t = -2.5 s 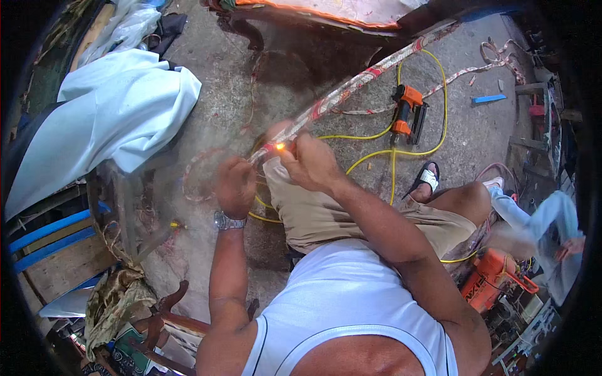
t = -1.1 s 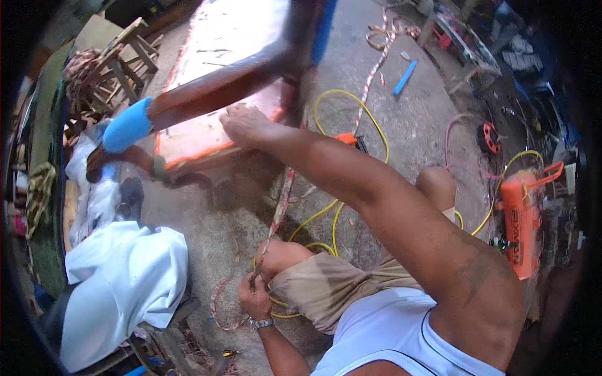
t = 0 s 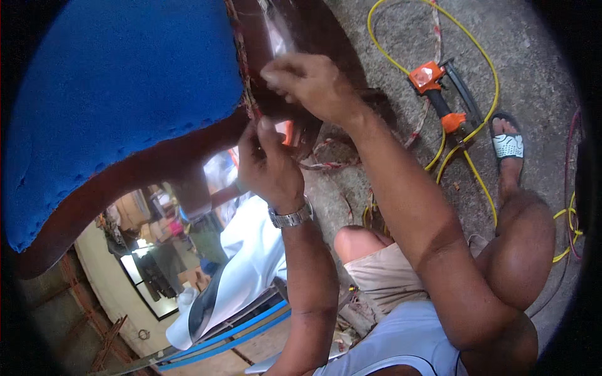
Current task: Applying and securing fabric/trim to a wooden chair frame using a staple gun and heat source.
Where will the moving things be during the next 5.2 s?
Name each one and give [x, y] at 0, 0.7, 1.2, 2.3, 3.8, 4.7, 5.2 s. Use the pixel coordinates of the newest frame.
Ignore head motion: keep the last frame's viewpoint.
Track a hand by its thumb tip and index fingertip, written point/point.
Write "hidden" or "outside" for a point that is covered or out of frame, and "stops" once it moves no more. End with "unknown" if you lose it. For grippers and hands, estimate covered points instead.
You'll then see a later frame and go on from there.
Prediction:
floral fabric piping strip: [252, 105] [247, 95] [247, 108] [242, 104] [231, 114] stops
left hand: [265, 120]/[255, 116] [249, 112]/[240, 114] [255, 125]/[250, 131] [232, 114]/[217, 121] [207, 148]/[216, 123] [196, 147]/[228, 117] [196, 146]/[225, 119]
right hand: [271, 75]/[269, 76] [270, 76]/[267, 66] [259, 99]/[260, 100] [263, 106]/[262, 95] [265, 130]/[250, 112] [271, 128]/[252, 113] [272, 123]/[252, 117]

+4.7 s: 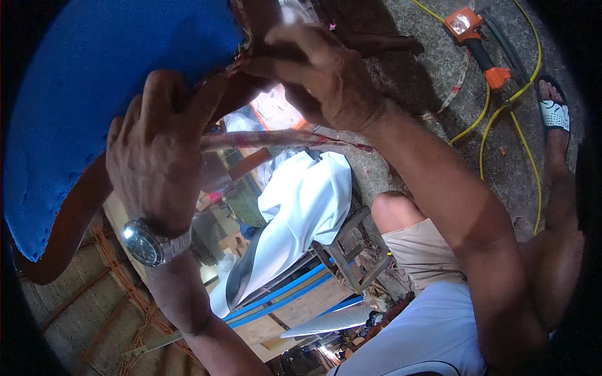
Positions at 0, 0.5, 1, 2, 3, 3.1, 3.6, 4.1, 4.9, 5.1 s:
orange pneumatic staple gun: [474, 40] [474, 40] [474, 40] [471, 31] [354, 80] [346, 77] [333, 78] [387, 71] [328, 91] [328, 94]
floral fabric piping strip: [230, 70] [228, 70] [223, 74] [271, 131] [262, 133] [261, 132] [257, 134] [265, 134] [242, 140] [247, 141]
left hand: [189, 117]/[220, 76] [189, 116]/[217, 79] [193, 119]/[189, 83] [192, 118]/[225, 73] [227, 135]/[222, 80] [226, 136]/[223, 79] [191, 124]/[224, 76] [202, 118]/[223, 76] [206, 97]/[172, 124] [208, 105]/[185, 124]
right hand: [281, 82]/[254, 67] [282, 77]/[255, 72] [265, 83]/[253, 71] [464, 47]/[480, 43] [352, 137]/[346, 89] [346, 141]/[341, 89] [336, 140]/[329, 94] [381, 110]/[363, 95] [329, 151]/[320, 118] [328, 149]/[315, 115]

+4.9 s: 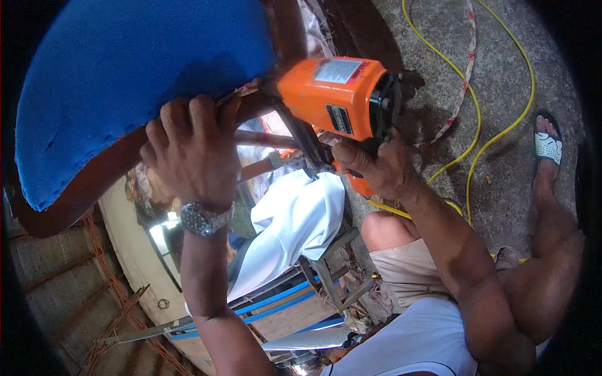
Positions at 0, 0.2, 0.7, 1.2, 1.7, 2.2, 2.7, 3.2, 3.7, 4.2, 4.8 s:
orange pneumatic staple gun: [335, 108] [333, 111] [331, 109] [325, 114] [313, 122] [305, 135] [299, 131] [273, 166] [244, 164] [233, 163] outside
floral fabric piping strip: [259, 139] [262, 141] [236, 103] [226, 94] [221, 93] [217, 93] [223, 91] [212, 99] [207, 98] [204, 101] [211, 96]
left hand: [235, 98]/[203, 115] [235, 106]/[214, 117] [218, 118]/[195, 116] [197, 100]/[179, 97] [192, 97]/[170, 89] [192, 97]/[166, 87] [196, 97]/[168, 84] [190, 99]/[162, 90] [187, 100]/[162, 91] [188, 101]/[162, 91] [187, 101]/[161, 95]
right hand: [329, 156]/[325, 130] [329, 153]/[322, 127] [329, 149]/[322, 129] [321, 157]/[321, 129] [327, 153]/[326, 152] [323, 155]/[314, 161] [296, 169]/[299, 161] [323, 189]/[304, 181] [304, 169]/[293, 183] [285, 175]/[281, 189] [444, 86]/[399, 121]

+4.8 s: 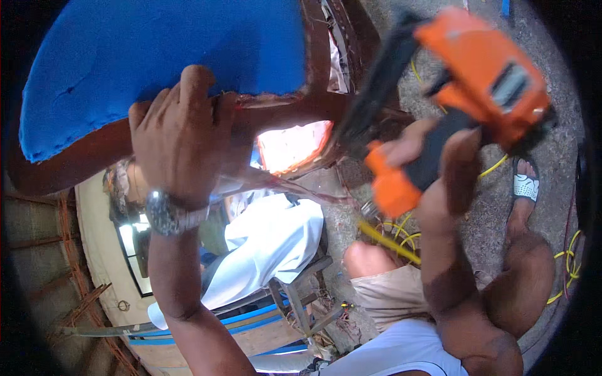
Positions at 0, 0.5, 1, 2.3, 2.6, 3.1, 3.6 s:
orange pneumatic staple gun: [466, 99] [500, 146] [476, 248] [461, 350] [413, 317] [304, 259] [255, 166]
floral fabric piping strip: [254, 100] [276, 155] [258, 162] [107, 184] [132, 192] [187, 170] [208, 261]
left hand: [228, 97]/[208, 83] [249, 117]/[232, 86] [228, 149]/[264, 153] [101, 225]/[101, 174] [109, 233]/[99, 200] [158, 202]/[160, 193] [173, 282]/[180, 274]
right hand: [454, 131]/[416, 152] [462, 172]/[465, 177] [416, 266]/[428, 262] [423, 316]/[433, 297] [379, 288]/[399, 277] [310, 279]/[328, 249] [276, 201]/[273, 181]

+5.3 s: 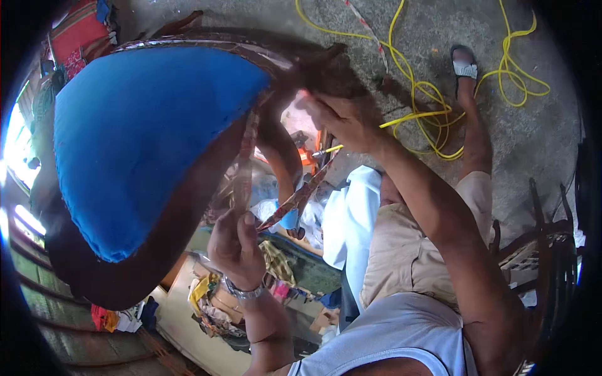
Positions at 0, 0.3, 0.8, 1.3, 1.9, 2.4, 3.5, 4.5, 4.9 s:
floral fabric piping strip: [245, 164] [251, 163] [244, 165] [248, 175] [260, 182] [264, 187] [248, 184] [237, 176] [252, 177]
small red lighter: hidden [295, 124] [298, 129] [295, 124] [283, 171] [272, 176] [280, 137] [276, 133] [274, 127]
left hand: [243, 214]/[243, 209] [247, 214]/[237, 205] [231, 213]/[224, 207] [240, 221]/[243, 217] [265, 219]/[256, 213] [269, 220]/[259, 209] [231, 232]/[246, 223] [224, 230]/[234, 201] [237, 234]/[252, 213]
right hand: [309, 111]/[306, 109] [295, 127]/[294, 118] [292, 142]/[291, 127] [285, 126]/[293, 112] [280, 165]/[271, 118] [278, 172]/[265, 122] [278, 137]/[279, 98] [271, 142]/[276, 96] [276, 143]/[281, 101]

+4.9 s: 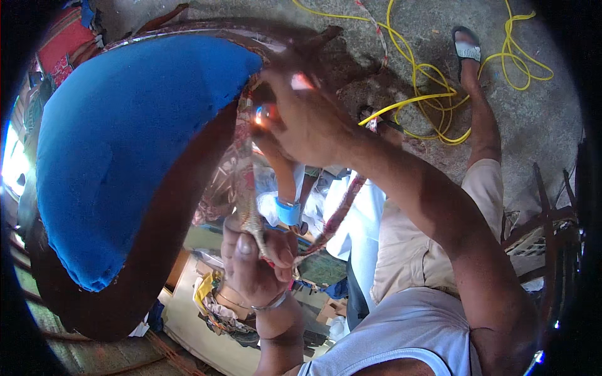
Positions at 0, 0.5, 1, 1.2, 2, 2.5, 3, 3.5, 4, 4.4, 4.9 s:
floral fabric piping strip: [245, 174] [244, 176] [281, 213] [283, 220] [253, 195] [248, 203] [251, 202] [252, 206] [251, 206] [271, 180] [317, 135]
small red lighter: [269, 113] [281, 111] [288, 189] [289, 197] [269, 140] [256, 105] [267, 98] [269, 138] [274, 141] [378, 104] [340, 279]
left hand: [233, 245]/[249, 217] [249, 231]/[240, 227] [291, 238]/[280, 234] [293, 242]/[283, 238] [261, 273]/[244, 270] [259, 273]/[244, 275] [259, 270]/[247, 271] [260, 269]/[247, 269] [259, 272]/[246, 267] [275, 245]/[270, 235] [338, 198]/[337, 192]
right hand: [273, 131]/[276, 83] [267, 125]/[272, 79] [294, 187]/[272, 138] [290, 189]/[272, 136] [269, 92]/[279, 55] [268, 100]/[257, 67] [275, 94]/[261, 53] [275, 145]/[258, 97] [277, 142]/[260, 93] [365, 121]/[373, 102] [342, 287]/[328, 275]

